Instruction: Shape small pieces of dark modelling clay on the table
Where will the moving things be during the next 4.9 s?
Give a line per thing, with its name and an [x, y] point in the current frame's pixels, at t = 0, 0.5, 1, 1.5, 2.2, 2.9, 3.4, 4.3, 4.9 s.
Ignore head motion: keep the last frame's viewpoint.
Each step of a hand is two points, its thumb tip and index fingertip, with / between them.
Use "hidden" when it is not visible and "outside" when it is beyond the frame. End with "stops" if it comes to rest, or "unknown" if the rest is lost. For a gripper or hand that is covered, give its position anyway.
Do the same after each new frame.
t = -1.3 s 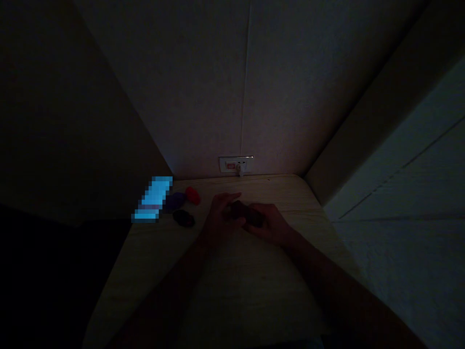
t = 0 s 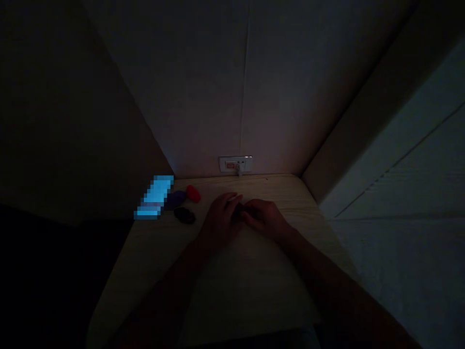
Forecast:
large lump of dark brown clay: [238, 211] [238, 214] [233, 214] [235, 214] [234, 212] [235, 213] [228, 210] [224, 206] [228, 208]
left hand: [242, 218]/[242, 196] [242, 216]/[242, 211] [244, 215]/[243, 210] [246, 216]/[246, 209] [243, 215]/[242, 206] [243, 216]/[243, 211] [237, 212]/[239, 204] [232, 206]/[229, 194] [238, 207]/[239, 201]
right hand: [242, 214]/[243, 213] [240, 212]/[237, 208] [242, 211]/[240, 207] [242, 210]/[244, 212] [243, 212]/[242, 202] [248, 212]/[247, 209] [253, 203]/[253, 202] [255, 198]/[253, 192] [247, 202]/[244, 199]

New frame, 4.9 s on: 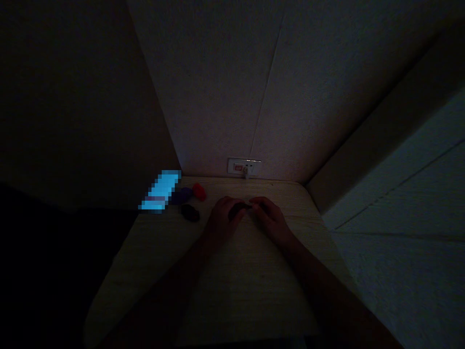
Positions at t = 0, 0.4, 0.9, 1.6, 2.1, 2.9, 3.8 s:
large lump of dark brown clay: [237, 209] [238, 211] [230, 205] stops
small piece of dark brown clay: [261, 206] [261, 208] [261, 210] [261, 205] [253, 214] [247, 211] [241, 215]
left hand: [243, 210]/[244, 204] [245, 212]/[246, 207] [235, 204]/[236, 201] [228, 210]/[227, 193] [252, 210]/[256, 216] [246, 210]/[248, 200] [234, 197]/[249, 199]
right hand: [253, 206]/[250, 202] [250, 210]/[249, 211] [260, 207]/[260, 204] [260, 201]/[259, 194] [247, 219]/[246, 207] [248, 217]/[245, 207] [240, 227]/[238, 209]

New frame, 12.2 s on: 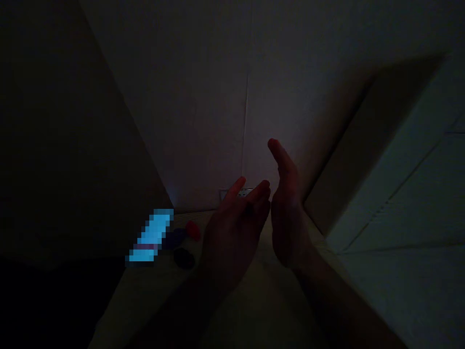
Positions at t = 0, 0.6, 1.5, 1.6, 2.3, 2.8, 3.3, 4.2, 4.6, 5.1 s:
small piece of dark brown clay: [248, 208] [247, 196] [254, 195] [255, 195] [254, 194] [250, 194] [249, 189] [246, 188] [242, 195] [248, 199]
left hand: [248, 193]/[245, 176] [233, 182]/[254, 182] [255, 196]/[255, 189] [254, 196]/[256, 188] [248, 191]/[253, 187] [247, 191]/[248, 192] [245, 188]/[243, 186] [245, 188]/[241, 188] [239, 185]/[244, 194] [241, 186]/[250, 202]

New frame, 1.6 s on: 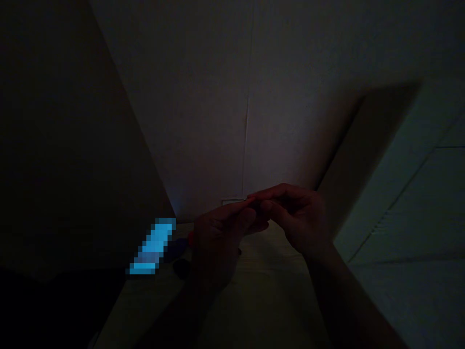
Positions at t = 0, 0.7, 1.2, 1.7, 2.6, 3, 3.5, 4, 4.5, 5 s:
small piece of dark brown clay: [256, 207] [256, 205] [252, 206] [251, 201] [248, 199] [245, 206] [250, 210] [249, 199] stops
left hand: [256, 208]/[257, 200] [250, 203]/[255, 199] [250, 202]/[250, 203] [247, 199]/[245, 197] [247, 200]/[243, 199] [242, 197]/[246, 206] [243, 198]/[252, 213] [247, 199]/[245, 200] [245, 198]/[248, 202] [243, 195]/[249, 197]
right hand: [257, 202]/[257, 200] [258, 198]/[256, 206] [249, 211]/[250, 207] [248, 214]/[250, 205] [246, 207]/[250, 205] [249, 209]/[248, 210] [254, 201]/[255, 213] [247, 214]/[254, 186] [252, 210]/[253, 201] [251, 196]/[251, 189]

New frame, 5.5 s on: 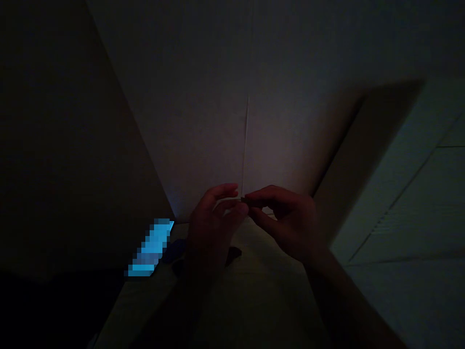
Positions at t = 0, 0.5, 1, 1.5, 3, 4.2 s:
left hand: [246, 202]/[240, 192] [243, 203]/[239, 203] [241, 200]/[232, 192] [239, 197]/[243, 197] [245, 210]/[243, 204] [247, 217]/[247, 201]
right hand: [246, 210]/[245, 199] [249, 204]/[251, 196] [244, 211]/[233, 194] [245, 213]/[242, 198] [246, 212]/[249, 206] [247, 211]/[252, 193]

